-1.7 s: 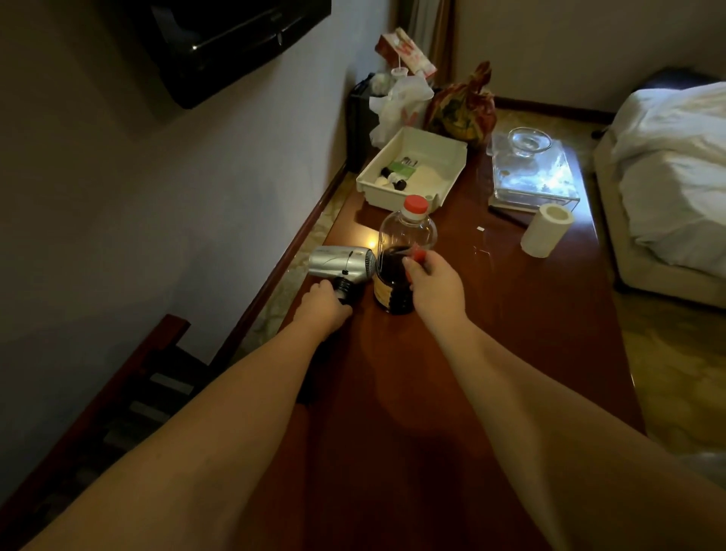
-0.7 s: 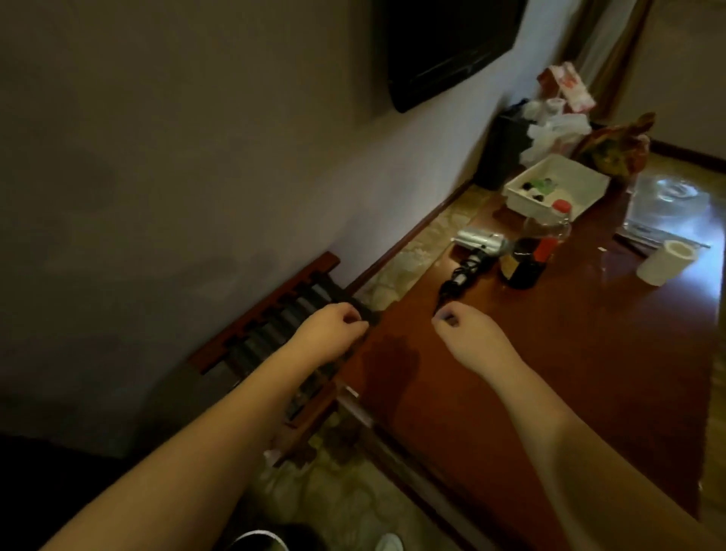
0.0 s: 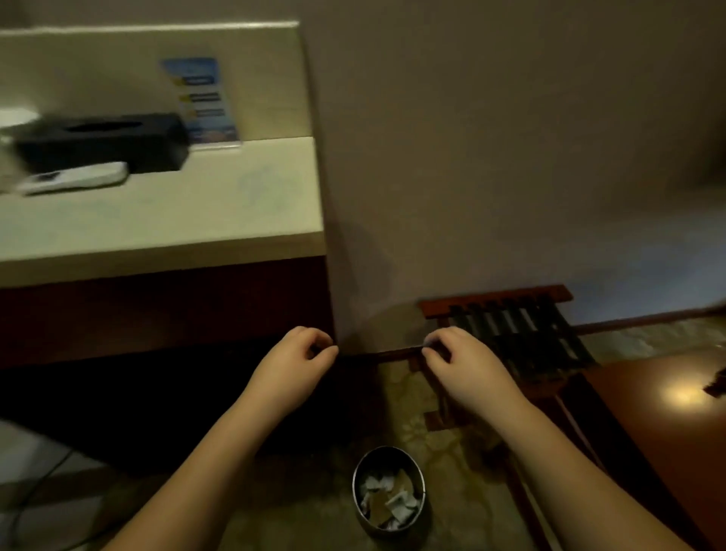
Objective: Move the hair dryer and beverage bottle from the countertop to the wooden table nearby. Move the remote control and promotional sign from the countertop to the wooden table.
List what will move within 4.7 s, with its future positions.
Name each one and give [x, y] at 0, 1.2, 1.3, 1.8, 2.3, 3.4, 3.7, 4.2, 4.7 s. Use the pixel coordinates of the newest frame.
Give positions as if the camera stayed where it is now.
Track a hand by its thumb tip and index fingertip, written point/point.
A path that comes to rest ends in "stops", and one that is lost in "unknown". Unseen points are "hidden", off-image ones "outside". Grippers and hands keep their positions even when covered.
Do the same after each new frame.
white remote control: [75, 178] [75, 178] [75, 178] [91, 175] [87, 183] outside [106, 366] [420, 394] outside
blue promotional sign: [202, 103] [202, 103] [202, 103] [203, 101] [206, 103] [211, 222] [310, 305] [600, 413] outside
left hand: [339, 342]/[336, 333] [76, 178]/[69, 170] [90, 177]/[73, 159] [107, 183]/[87, 169] [101, 193]/[89, 177] outside/[13, 288] [115, 346]/[130, 325] [449, 387]/[428, 367] outside
right hand: [421, 342]/[418, 338] [242, 136]/[247, 140] [240, 134]/[250, 134] [223, 127]/[227, 123] [226, 130]/[230, 132] [241, 261]/[239, 264] [327, 334]/[325, 339] [576, 441]/[575, 429] outside

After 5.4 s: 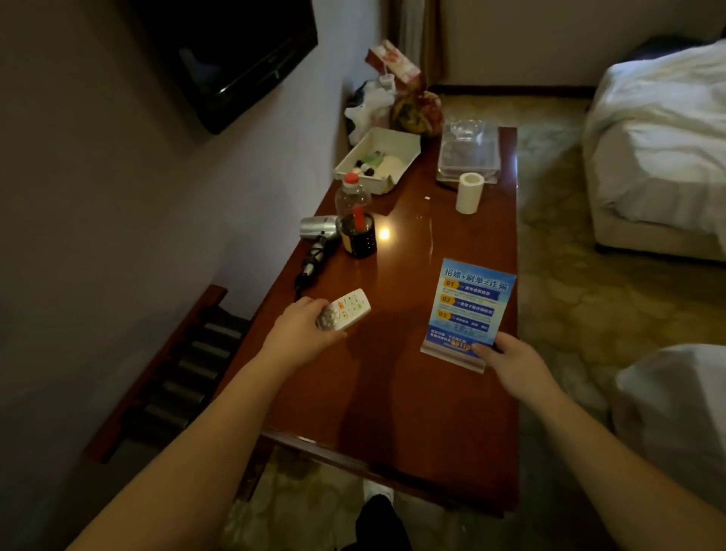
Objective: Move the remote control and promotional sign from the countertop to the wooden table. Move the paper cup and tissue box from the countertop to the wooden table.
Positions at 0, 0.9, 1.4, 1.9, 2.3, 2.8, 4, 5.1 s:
white remote control: [334, 316] [357, 278] [355, 273] stops
blue promotional sign: [468, 314] [417, 236] [401, 235] stops
left hand: [346, 330]/[330, 299] [363, 279]/[365, 265] [362, 280]/[362, 257] [352, 282]/[345, 260] [314, 337]/[306, 324] outside/[194, 534] unknown
right hand: [473, 342]/[471, 335] [427, 256]/[427, 255] [413, 247]/[413, 246] [417, 259]/[427, 251] [387, 320]/[389, 316] [320, 478]/[315, 472] unknown

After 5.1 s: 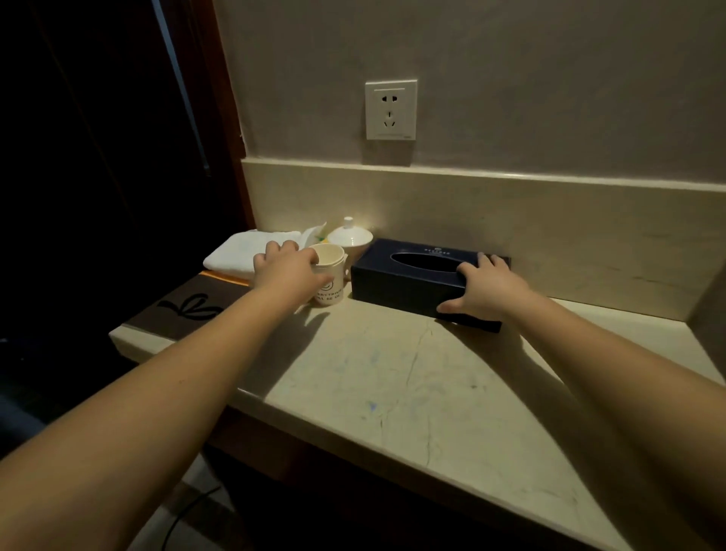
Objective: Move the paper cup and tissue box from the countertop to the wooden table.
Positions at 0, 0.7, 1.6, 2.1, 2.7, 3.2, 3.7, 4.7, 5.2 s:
paper cup: [328, 274] [324, 296] hidden hidden hidden hidden hidden hidden hidden
left hand: [330, 270]/[315, 255] [322, 287]/[310, 280] outside unknown
right hand: [436, 304]/[456, 263] [438, 309]/[465, 271] outside unknown

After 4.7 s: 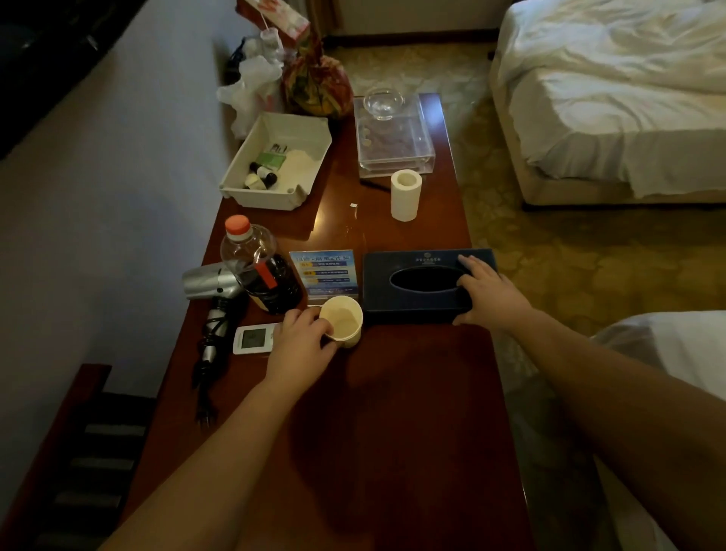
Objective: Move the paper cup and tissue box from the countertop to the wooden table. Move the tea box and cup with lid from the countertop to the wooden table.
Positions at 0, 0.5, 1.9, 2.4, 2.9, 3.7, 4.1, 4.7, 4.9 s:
dark blue tissue box: [429, 285] [427, 285] [419, 341] stops

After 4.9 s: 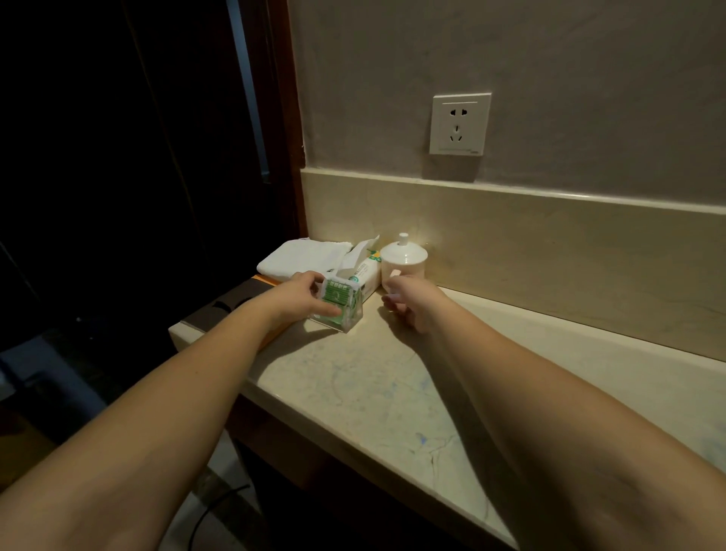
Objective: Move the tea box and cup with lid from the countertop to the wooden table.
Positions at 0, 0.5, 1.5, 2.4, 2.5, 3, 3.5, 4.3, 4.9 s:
clear box of green tea bags: [339, 302] [349, 311] outside hidden hidden hidden hidden hidden hidden
white ceramic cup with lid: [404, 262] [405, 273] outside hidden hidden hidden hidden hidden hidden
left hand: [339, 314]/[328, 287] [346, 329]/[339, 299] outside unknown
right hand: [385, 283]/[385, 287] [404, 283]/[402, 293] outside unknown

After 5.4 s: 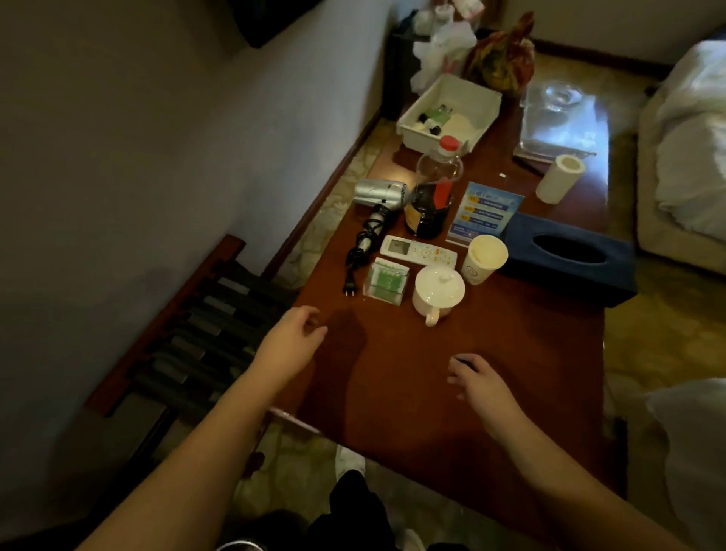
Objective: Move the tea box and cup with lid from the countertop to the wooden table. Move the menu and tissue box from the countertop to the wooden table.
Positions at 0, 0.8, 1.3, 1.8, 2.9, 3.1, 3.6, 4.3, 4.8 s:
left hand: [326, 321]/[319, 303] outside unknown
right hand: [451, 356]/[449, 352] outside unknown

